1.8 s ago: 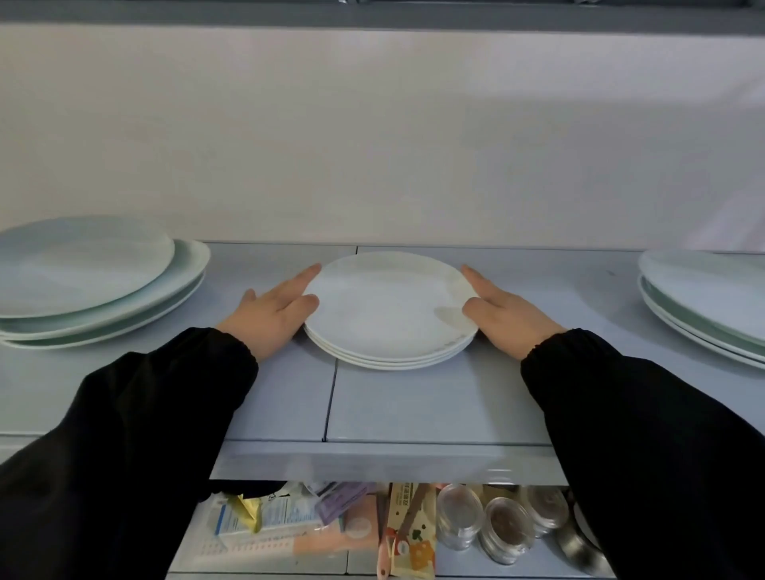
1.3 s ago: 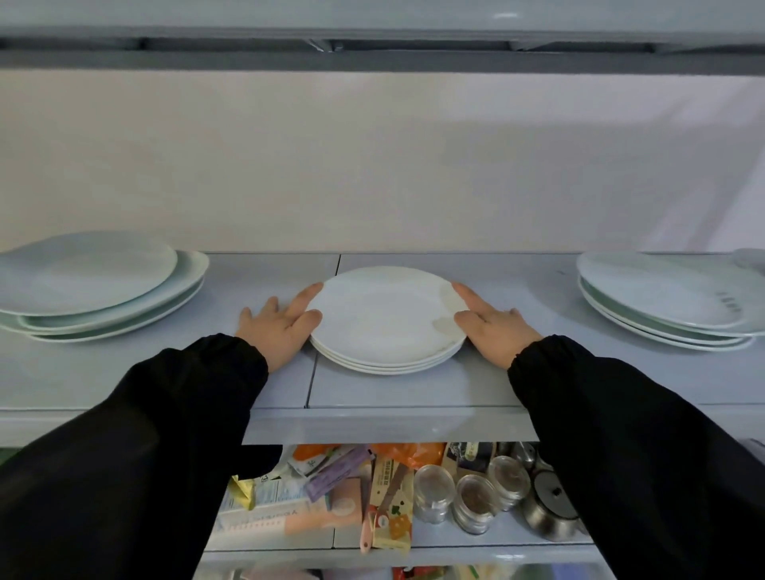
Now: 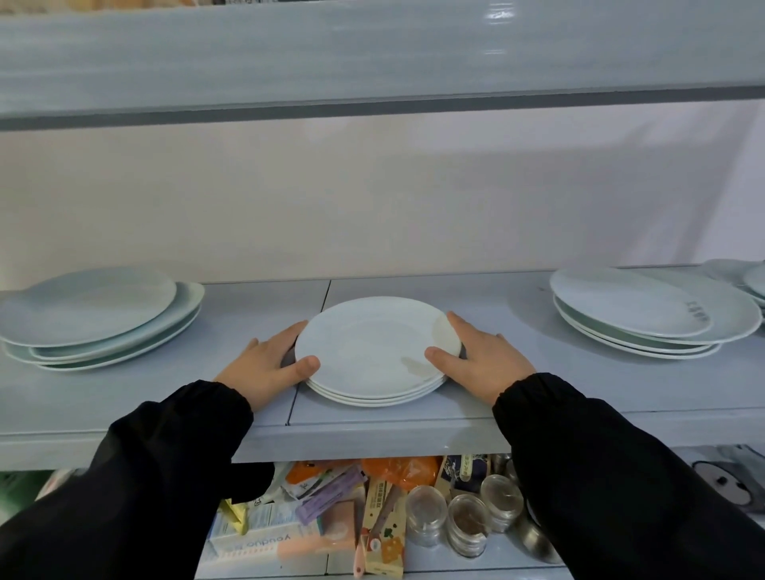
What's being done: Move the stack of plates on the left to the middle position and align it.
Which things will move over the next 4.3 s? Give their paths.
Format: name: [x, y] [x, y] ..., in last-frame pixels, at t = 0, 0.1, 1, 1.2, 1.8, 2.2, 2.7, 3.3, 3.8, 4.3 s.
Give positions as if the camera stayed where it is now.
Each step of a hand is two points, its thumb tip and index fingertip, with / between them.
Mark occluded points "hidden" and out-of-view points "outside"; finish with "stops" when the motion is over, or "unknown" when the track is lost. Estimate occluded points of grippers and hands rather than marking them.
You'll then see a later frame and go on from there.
stack of three white plates: [378, 350] [377, 352] [384, 353] [391, 352] [413, 347] stops
stack of four white plates: [98, 317] [98, 317] [98, 317] [98, 317] [98, 317] [98, 317] [98, 317] [101, 323] [116, 327] [119, 333]
left hand: [317, 353]/[321, 322] [317, 355]/[322, 323] [313, 359]/[309, 313] [297, 353]/[299, 309] [56, 280]/[82, 238] outside outside [24, 321]/[38, 292] [32, 338]/[63, 316] [24, 332]/[36, 329]
right hand: [429, 345]/[442, 316] [430, 347]/[444, 321] [427, 342]/[436, 312] [424, 332]/[430, 310] [277, 273]/[293, 248] [135, 276]/[160, 251] [168, 279]/[181, 260] [139, 318]/[173, 290] [181, 307]/[183, 310] [198, 296]/[202, 307]

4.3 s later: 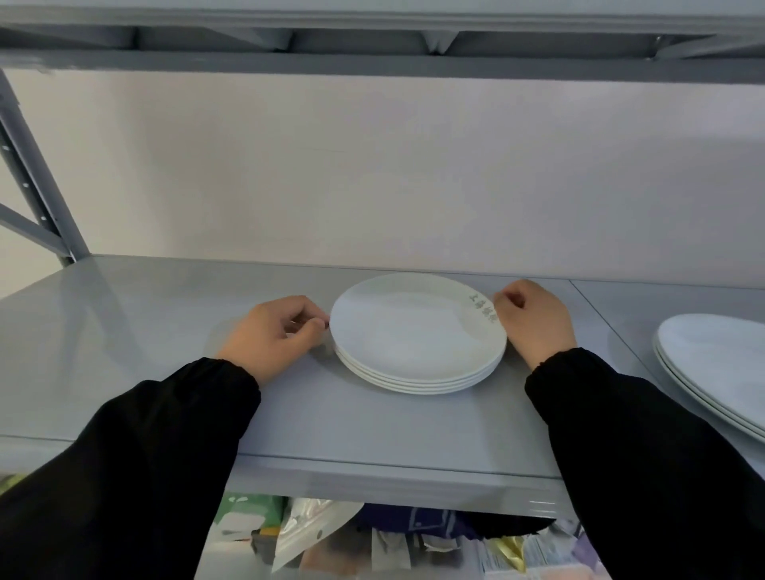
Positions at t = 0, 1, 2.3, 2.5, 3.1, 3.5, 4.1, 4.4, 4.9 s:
stack of four white plates: [418, 332] [412, 341] [525, 374] [525, 375] [532, 380] [538, 380] [544, 382] stops
left hand: [321, 323]/[330, 320] [328, 325]/[348, 310] [434, 354]/[449, 323] [431, 353]/[447, 321] [446, 354]/[440, 318] [454, 361]/[439, 322] [453, 361]/[445, 325] [453, 361]/[446, 325] [467, 376]/[445, 326]
right hand: [502, 295]/[504, 309] [490, 332]/[468, 292] [618, 368]/[599, 324] [622, 370]/[599, 325] [626, 374]/[606, 330] [633, 371]/[615, 330] [645, 378]/[614, 346] [649, 380]/[616, 350] [633, 380]/[618, 349]

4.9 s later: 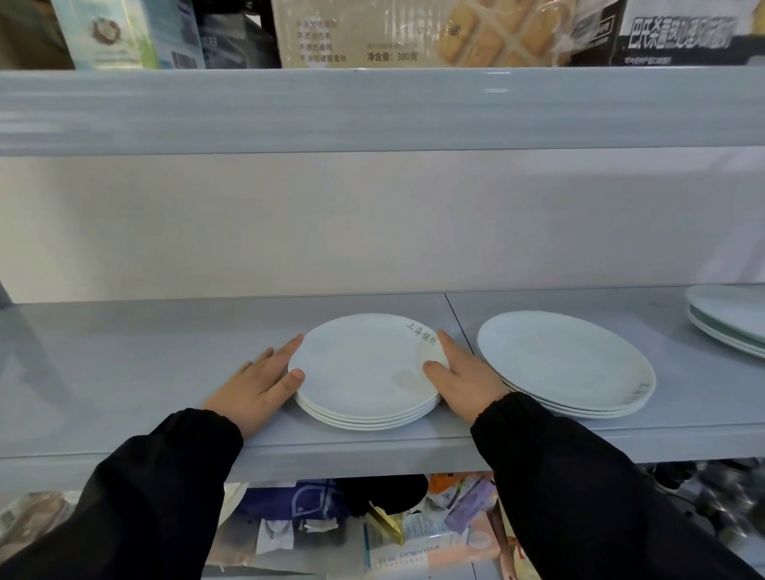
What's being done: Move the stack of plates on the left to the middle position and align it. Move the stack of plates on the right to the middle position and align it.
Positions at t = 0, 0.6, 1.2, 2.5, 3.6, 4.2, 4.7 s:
stack of four white plates: [730, 317] [730, 317] [730, 317] [730, 317] [725, 336] [737, 344] [740, 344]
left hand: [299, 370]/[302, 335] [364, 334]/[354, 300] [631, 317]/[603, 278] outside/[725, 265] [717, 322]/[702, 305] [733, 329]/[708, 309] [740, 334]/[709, 310]
right hand: [430, 362]/[432, 341] [482, 347]/[478, 296] [739, 339]/[725, 283] outside outside outside outside

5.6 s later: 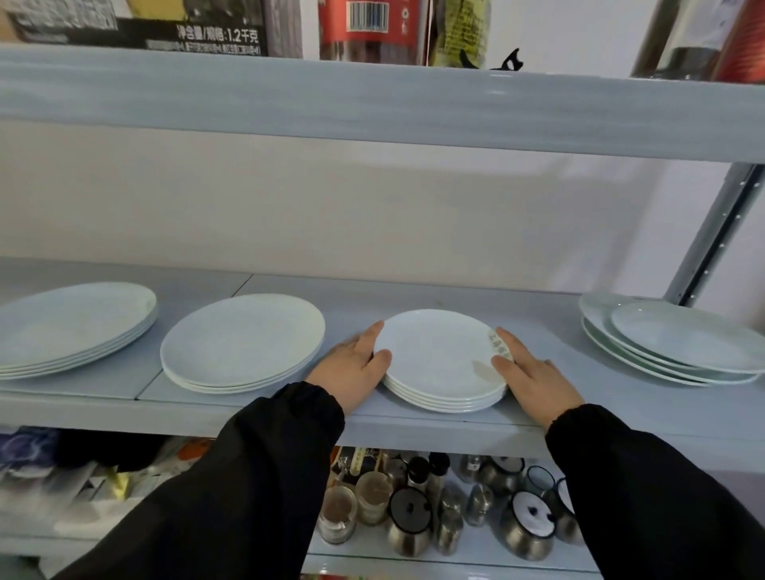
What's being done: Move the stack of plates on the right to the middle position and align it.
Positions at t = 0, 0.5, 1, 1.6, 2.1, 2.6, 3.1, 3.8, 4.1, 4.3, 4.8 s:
stack of four white plates: [675, 340] [675, 340] [675, 340] [675, 340] [675, 340] [675, 340] [675, 340] [675, 340] [671, 338] [647, 343] [644, 343]
left hand: [384, 349]/[381, 320] [378, 343]/[376, 318] [377, 341]/[374, 317] [387, 344]/[375, 315] [392, 351]/[377, 316] [395, 349]/[383, 318] [484, 291]/[475, 254] [598, 312]/[577, 293] [589, 308]/[578, 292] [600, 314]/[588, 306] [606, 328]/[591, 305]
right hand: [496, 356]/[496, 327] [491, 358]/[490, 327] [491, 356]/[494, 327] [491, 353]/[497, 324] [493, 361]/[491, 330] [494, 357]/[493, 328] [636, 343]/[629, 299] outside [764, 331]/[742, 314] [716, 347]/[704, 325] [709, 349]/[702, 325]

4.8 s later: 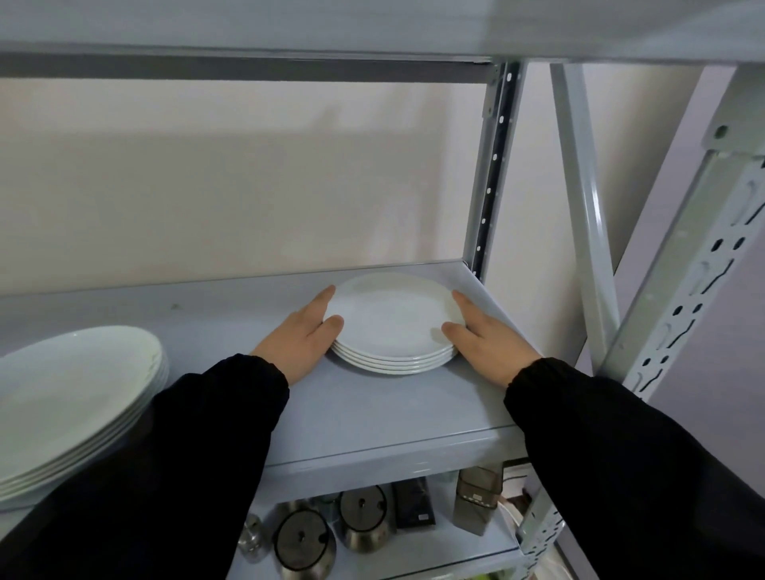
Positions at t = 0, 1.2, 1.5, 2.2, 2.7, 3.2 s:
stack of four white plates: [393, 323] [380, 340] [355, 355] [317, 377] stops
left hand: [335, 316]/[333, 286] [307, 343]/[306, 305] [277, 364]/[276, 320] [270, 421]/[233, 344] [278, 435]/[244, 344] [280, 437]/[248, 348]
right hand: [447, 322]/[454, 292] [448, 337]/[445, 306] [426, 351]/[421, 315] [394, 362]/[387, 340] [352, 424]/[367, 339] [348, 430]/[365, 334]

